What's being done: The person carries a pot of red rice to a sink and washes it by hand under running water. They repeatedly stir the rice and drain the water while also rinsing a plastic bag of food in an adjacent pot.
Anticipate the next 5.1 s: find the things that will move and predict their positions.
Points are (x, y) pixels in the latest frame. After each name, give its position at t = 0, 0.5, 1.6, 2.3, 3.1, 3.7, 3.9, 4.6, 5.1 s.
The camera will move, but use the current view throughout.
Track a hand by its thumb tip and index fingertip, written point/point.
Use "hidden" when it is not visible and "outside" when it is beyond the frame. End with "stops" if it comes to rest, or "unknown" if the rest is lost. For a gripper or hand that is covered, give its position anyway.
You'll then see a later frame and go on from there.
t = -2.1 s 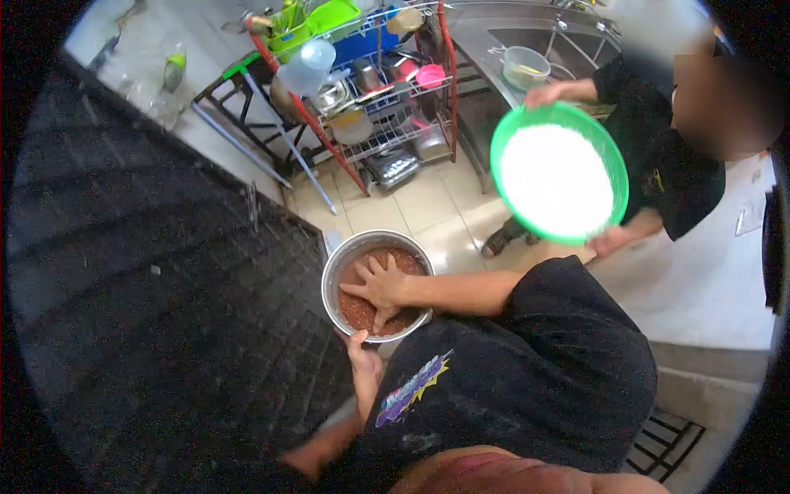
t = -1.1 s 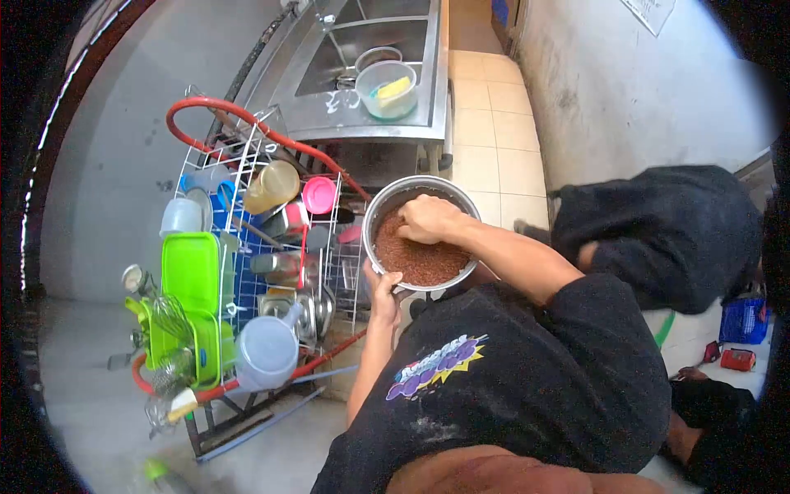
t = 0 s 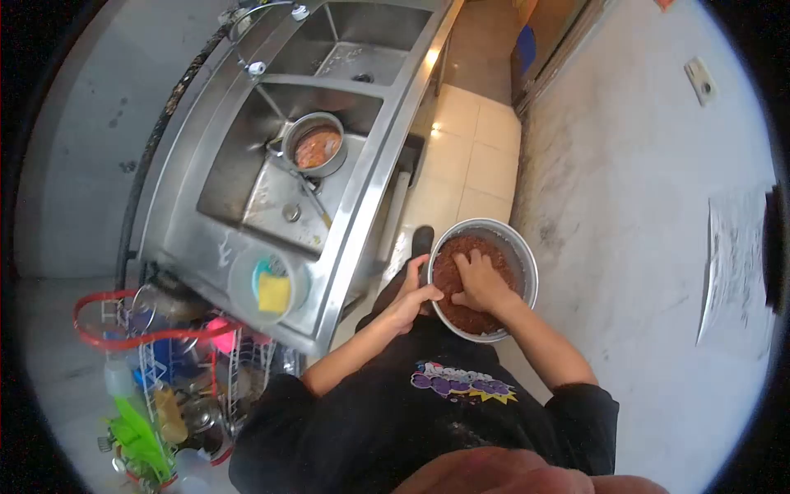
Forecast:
metal pot of red rice: (483, 280) (469, 55) (347, 82) (348, 87) (350, 94) (350, 102) (346, 100) (338, 102) (338, 102)
white faucet knob: (257, 69) (257, 69) (257, 69) (257, 69) (266, 86) (269, 92) stops
left hand: (438, 292)/(427, 256) (445, 82)/(426, 73) (359, 95)/(349, 115) (314, 68)/(303, 76) (271, 78)/(279, 85) (394, 84)/(386, 89) (394, 88)/(386, 95) stops
right hand: (455, 300)/(455, 255) (463, 65)/(460, 58) (353, 93)/(346, 93) (349, 93)/(346, 95) (344, 91)/(341, 95) (334, 105)/(338, 107) (328, 106)/(332, 108) (329, 119)/(330, 118) (322, 116)/(320, 117)

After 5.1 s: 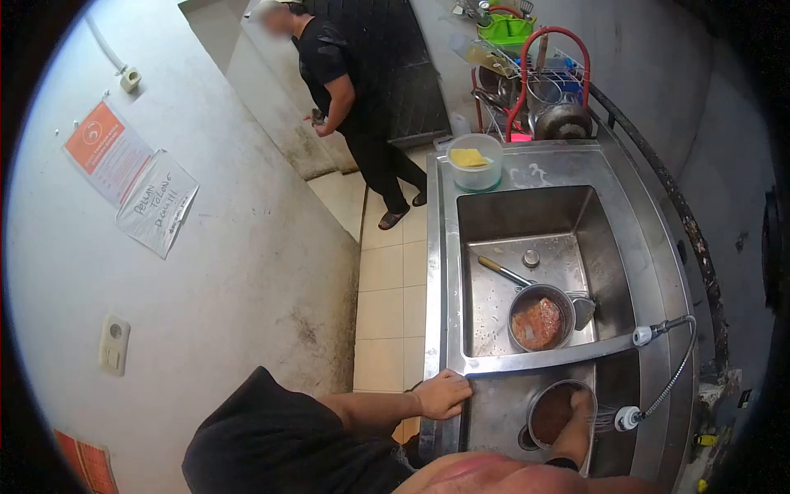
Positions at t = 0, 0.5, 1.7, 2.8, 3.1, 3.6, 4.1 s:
right hand: (574, 392)/(577, 393) (545, 412)/(580, 398) (553, 409)/(573, 407) (538, 421)/(563, 411) (541, 420)/(560, 405) (545, 400)/(571, 395) (554, 400)/(563, 397)

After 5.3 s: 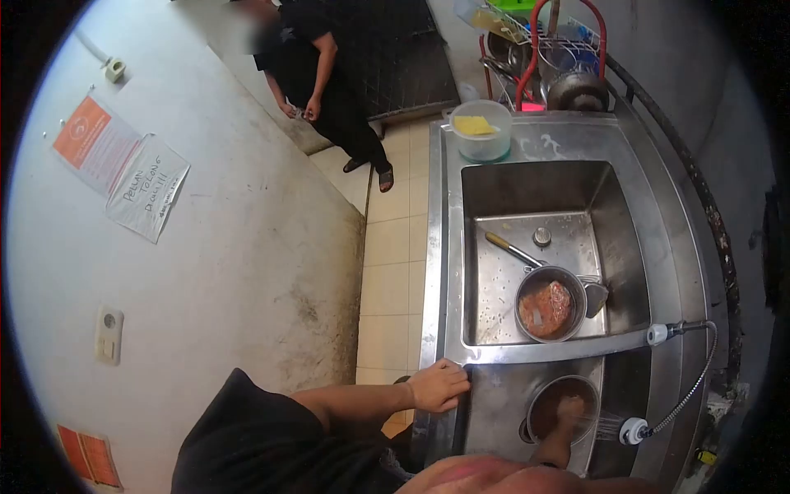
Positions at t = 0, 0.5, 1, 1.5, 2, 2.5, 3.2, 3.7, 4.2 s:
left hand: (455, 399)/(461, 388) (454, 400)/(460, 389) (455, 399)/(462, 388) (455, 399)/(463, 388) (455, 400)/(463, 388) (456, 399)/(462, 390) (462, 403)/(473, 393) (461, 402)/(474, 392) (555, 370)/(567, 336)
right hand: (568, 397)/(571, 396) (560, 391)/(584, 390) (556, 402)/(572, 393) (551, 408)/(580, 401) (535, 418)/(568, 397) (558, 413)/(571, 405) (544, 401)/(581, 396) (565, 400)/(570, 403) (577, 408)/(583, 411)

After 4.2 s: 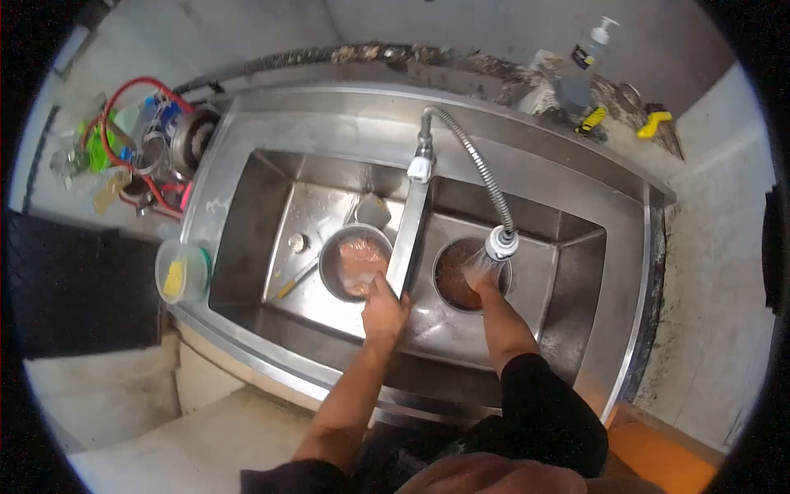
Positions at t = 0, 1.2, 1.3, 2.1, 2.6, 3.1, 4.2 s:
right hand: (469, 263)/(477, 254) (447, 272)/(464, 253) (443, 278)/(452, 253) (460, 298)/(463, 263) (467, 282)/(470, 262) (449, 277)/(455, 271) (458, 291)/(460, 274)

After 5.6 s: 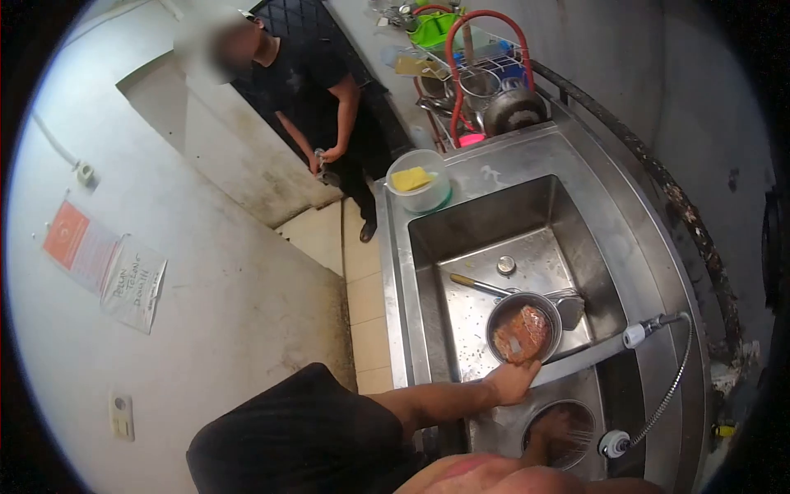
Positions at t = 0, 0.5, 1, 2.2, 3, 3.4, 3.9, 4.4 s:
right hand: (541, 413)/(556, 409) (551, 430)/(567, 428) (535, 437)/(563, 433) (549, 426)/(574, 426) (558, 420)/(567, 419) (539, 422)/(534, 422) (533, 434)/(538, 434) (535, 431)/(559, 421)

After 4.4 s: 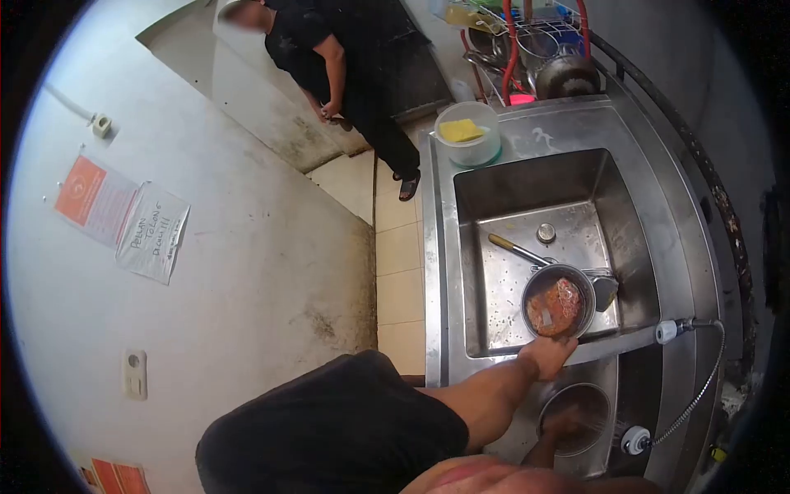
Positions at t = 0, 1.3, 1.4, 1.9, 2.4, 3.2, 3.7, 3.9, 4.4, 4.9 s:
right hand: (556, 412)/(580, 406) (538, 397)/(571, 386) (540, 398)/(574, 389) (558, 404)/(588, 405) (559, 415)/(588, 415) (558, 413)/(586, 406) (568, 421)/(581, 423) (567, 405)/(583, 402) (565, 413)/(576, 406) (568, 412)/(578, 418)

